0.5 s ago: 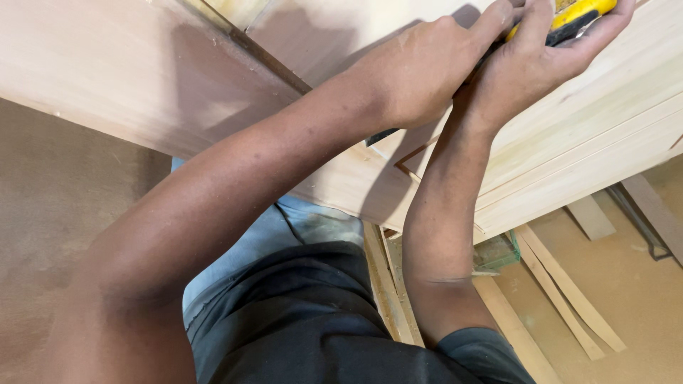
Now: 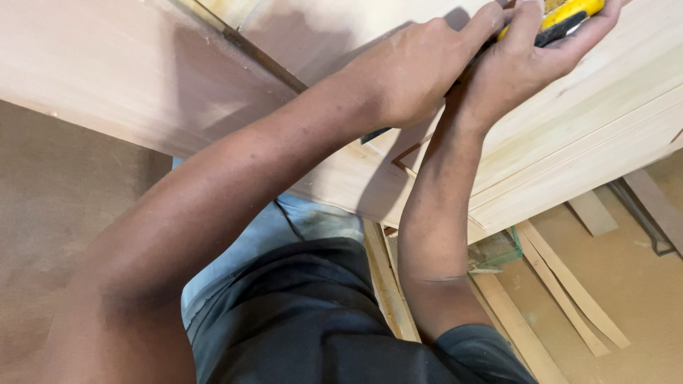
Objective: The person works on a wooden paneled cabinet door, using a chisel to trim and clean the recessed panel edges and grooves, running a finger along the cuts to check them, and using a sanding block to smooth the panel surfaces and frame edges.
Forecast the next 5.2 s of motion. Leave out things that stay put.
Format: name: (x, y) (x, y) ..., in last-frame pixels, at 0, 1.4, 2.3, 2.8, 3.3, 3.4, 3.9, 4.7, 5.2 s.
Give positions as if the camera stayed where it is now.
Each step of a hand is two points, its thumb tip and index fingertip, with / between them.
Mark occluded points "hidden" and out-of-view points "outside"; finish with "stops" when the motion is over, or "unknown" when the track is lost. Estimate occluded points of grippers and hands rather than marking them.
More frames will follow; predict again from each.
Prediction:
chisel with yellow and black handle: (491, 47) (474, 59) (453, 64) (456, 67) (451, 69) (456, 68) (460, 72) (507, 129) (466, 185)
left hand: (451, 82)/(500, 2) (434, 88)/(484, 9) (407, 80)/(437, 34) (254, 40)/(259, 6) (235, 34)/outside (241, 34)/(246, 2) (239, 35)/(245, 3) (302, 80)/(318, 69) (349, 120)/(351, 110)
right hand: (533, 4)/outside (516, 8)/outside outside outside outside outside (522, 6)/outside (573, 92)/(607, 83) (518, 155)/(543, 157)

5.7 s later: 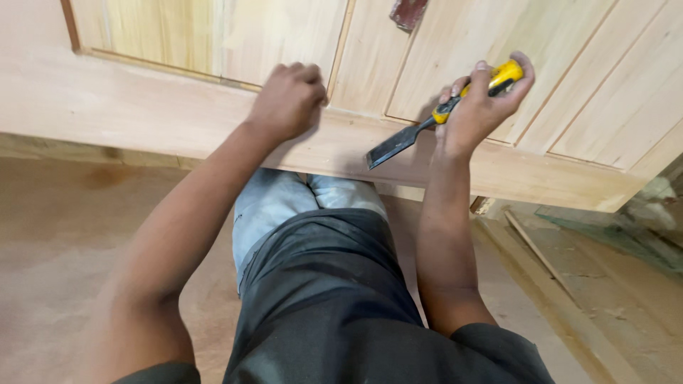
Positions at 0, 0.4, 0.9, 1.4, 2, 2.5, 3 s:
chisel with yellow and black handle: (443, 112) (426, 84) (412, 62) (497, 8) (504, 15) (501, 21) (501, 21)
reddish-brown sanding block: (411, 6) (411, 6) (411, 6) (411, 6) (411, 6) (344, 62) (345, 67)
left hand: (315, 102)/(316, 104) (261, 161)/(265, 161) (324, 125)/(328, 111) (254, 107)/(253, 103) (108, 36)/outside (110, 34)/(58, 1) (131, 29)/(83, 4)
right hand: (482, 64)/(510, 53) (460, 26)/(490, 7) outside outside outside (355, 53)/(369, 55) (351, 65)/(354, 79)

